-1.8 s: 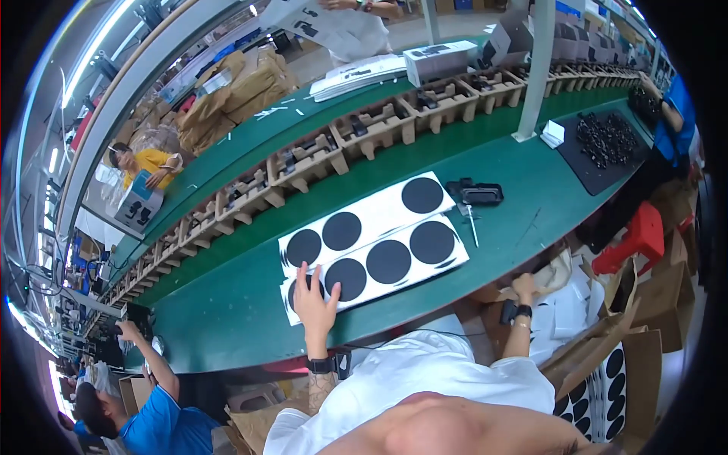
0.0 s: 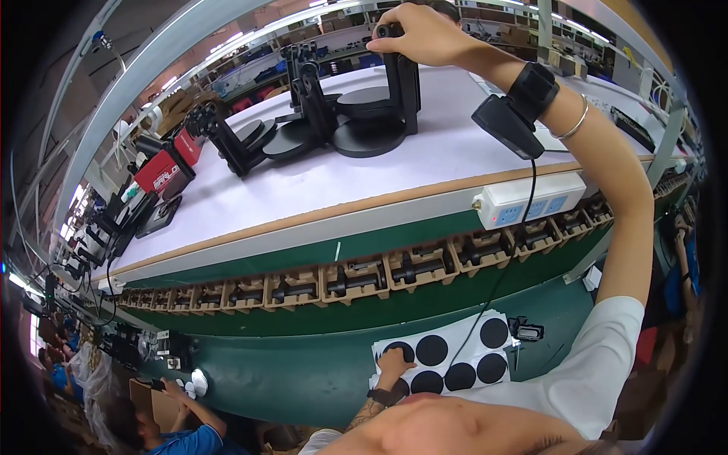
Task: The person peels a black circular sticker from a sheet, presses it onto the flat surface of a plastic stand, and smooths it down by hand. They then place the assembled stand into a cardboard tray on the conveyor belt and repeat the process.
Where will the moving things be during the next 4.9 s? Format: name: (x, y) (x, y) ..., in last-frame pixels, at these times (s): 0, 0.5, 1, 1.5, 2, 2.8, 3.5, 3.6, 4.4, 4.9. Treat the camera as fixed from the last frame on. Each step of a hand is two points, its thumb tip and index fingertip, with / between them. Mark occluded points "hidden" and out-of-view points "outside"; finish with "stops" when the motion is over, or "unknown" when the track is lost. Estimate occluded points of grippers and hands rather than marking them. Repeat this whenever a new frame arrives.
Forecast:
black plastic stand with round base: (375, 100) (360, 74) (363, 30) (362, 336) (439, 404) (475, 418) (438, 424) (435, 425) (434, 421) (418, 416)
right hand: (376, 44)/(387, 33) (368, 34)/(367, 25) (411, 4)/outside (419, 292)/(408, 256) (466, 417)/(471, 415) (455, 408)/(449, 396) (424, 401)/(429, 400) (423, 401)/(427, 398) (446, 417)/(449, 407) (432, 428)/(441, 421)

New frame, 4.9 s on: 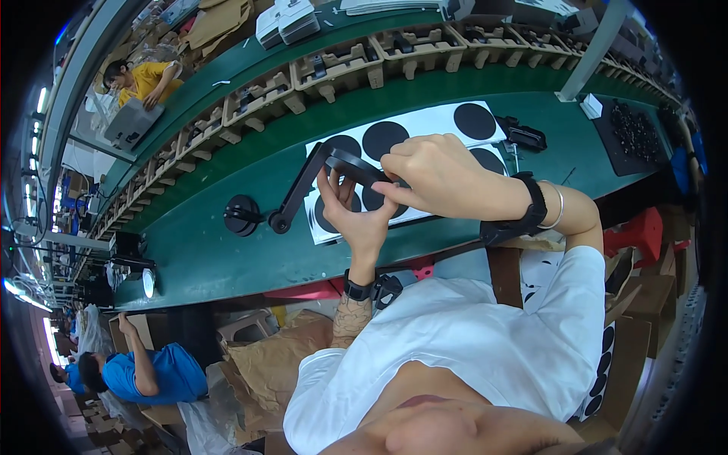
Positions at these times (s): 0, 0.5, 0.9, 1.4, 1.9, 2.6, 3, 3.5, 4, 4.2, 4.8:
black plastic stand with round base: (348, 167) (298, 142) hidden hidden hidden hidden hidden hidden hidden hidden hidden
black plastic stand with round base: (241, 214) (241, 214) (241, 214) (241, 214) (241, 214) (241, 214) (241, 214) (241, 214) (241, 214) (252, 217) (312, 239)
black circular sticker: (487, 164) (487, 164) (487, 164) (487, 164) (487, 164) (487, 164) (487, 164) (501, 188) (572, 154) (518, 143) (374, 205)
left hand: (395, 186)/(322, 159) (327, 174)/(278, 159) (289, 264)/(287, 252) (256, 302)/(261, 296) (313, 264)/(339, 261) (351, 219)/(331, 200) (378, 201)/(357, 176) (377, 208)/(354, 183) (244, 231)/(232, 212) (252, 227)/(246, 195) (243, 262)/(253, 208)
right hand: (383, 190)/(401, 174) (296, 121)/(315, 115) (258, 61)/(275, 58) (280, 69)/(290, 65) (301, 85)/(307, 67) (474, 152)/(473, 139) (479, 161)/(476, 148) (495, 169)/(499, 155) (575, 163)/(574, 160) (524, 147)/(529, 146) (382, 182)/(390, 175)

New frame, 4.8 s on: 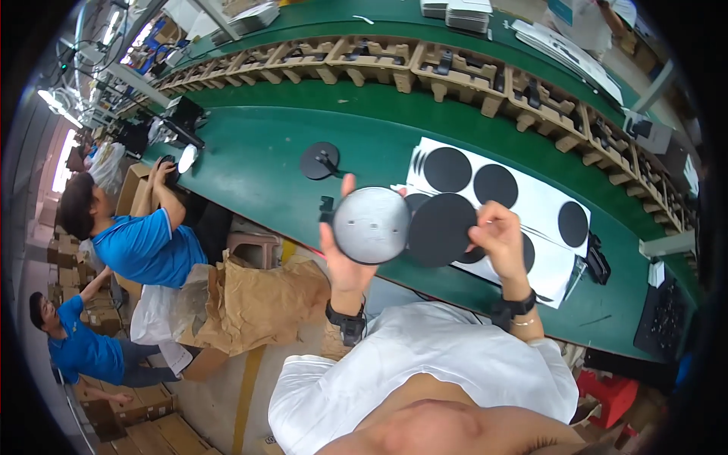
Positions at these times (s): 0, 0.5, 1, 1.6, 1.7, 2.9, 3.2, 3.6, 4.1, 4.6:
black plastic stand with round base: (371, 225) (426, 216) (422, 214) (393, 201) (391, 200) hidden hidden hidden hidden hidden
black circular sticker: (441, 230) (435, 219) (429, 217) (398, 201) (394, 201) hidden hidden hidden hidden hidden
black circular sticker: (573, 224) (573, 224) (573, 224) (573, 224) (573, 224) (573, 224) (573, 224) (573, 224) (566, 209) (627, 300)
left hand: (309, 226)/(345, 176) (380, 202)/(427, 159) (412, 216)/(428, 160) (381, 210)/(395, 156) (373, 205)/(392, 156) (336, 210)/(340, 188) (385, 205)/(391, 179) (408, 221)/(411, 188) (458, 191)/(459, 159) (437, 205)/(432, 171)
right hand: (473, 230)/(483, 228) (471, 221)/(480, 223) (465, 223)/(474, 224) (435, 203)/(456, 198) (433, 203)/(453, 195) (402, 49)/(412, 49) (415, 71)/(430, 60) (576, 198)/(567, 185) (574, 206)/(572, 193) (616, 300)/(620, 298)

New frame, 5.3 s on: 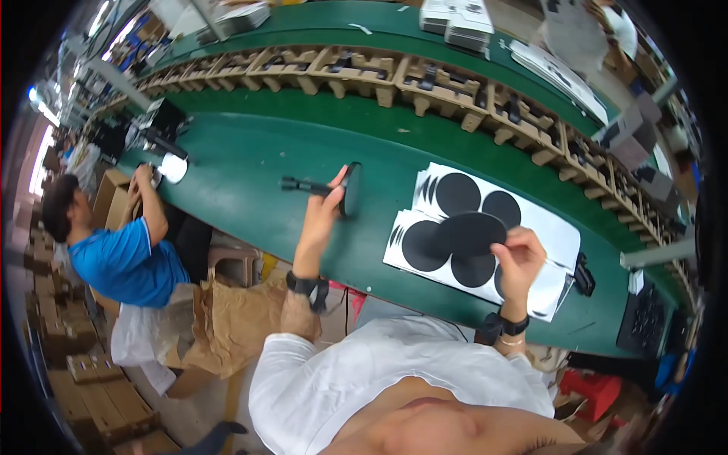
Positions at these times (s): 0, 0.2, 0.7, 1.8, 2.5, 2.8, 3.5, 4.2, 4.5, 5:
black plastic stand with round base: (346, 190) (395, 215) (440, 223) (433, 221) (410, 199) (397, 181) hidden hidden hidden hidden
black circular sticker: (471, 233) (439, 230) (452, 225) (449, 223) (423, 200) (412, 176) hidden hidden hidden hidden
left hand: (352, 199)/(349, 172) (352, 198)/(397, 180) (391, 197)/(436, 183) (445, 250)/(432, 188) (416, 218)/(412, 165) (418, 210)/(421, 184) (428, 242)/(430, 213) (431, 225)/(436, 199) (444, 234)/(457, 215) (586, 410)/(576, 438)
right hand: (497, 246)/(508, 247) (473, 239)/(485, 238) (490, 238)/(501, 238) (475, 220)/(486, 223) (455, 228)/(450, 213) (446, 195)/(446, 172) (404, 70)/(418, 69) (443, 170)/(456, 124) (455, 215)/(468, 185) (449, 222)/(460, 190)

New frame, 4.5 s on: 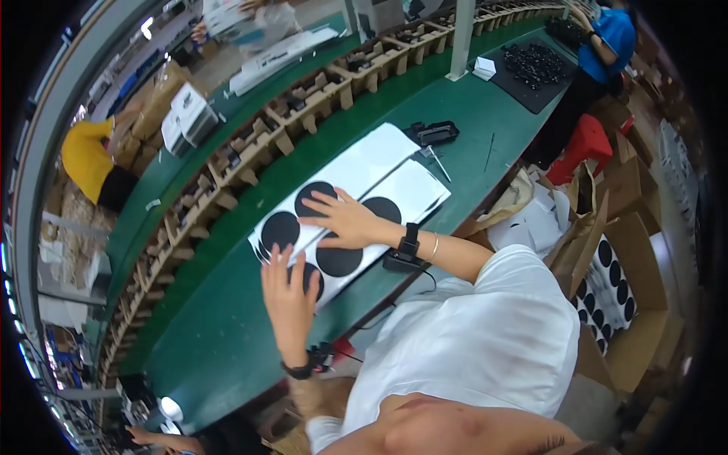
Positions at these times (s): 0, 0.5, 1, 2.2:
left hand: (315, 275)/(305, 256) (427, 363)/(340, 445) (402, 348)/(338, 428) (215, 443)/outside

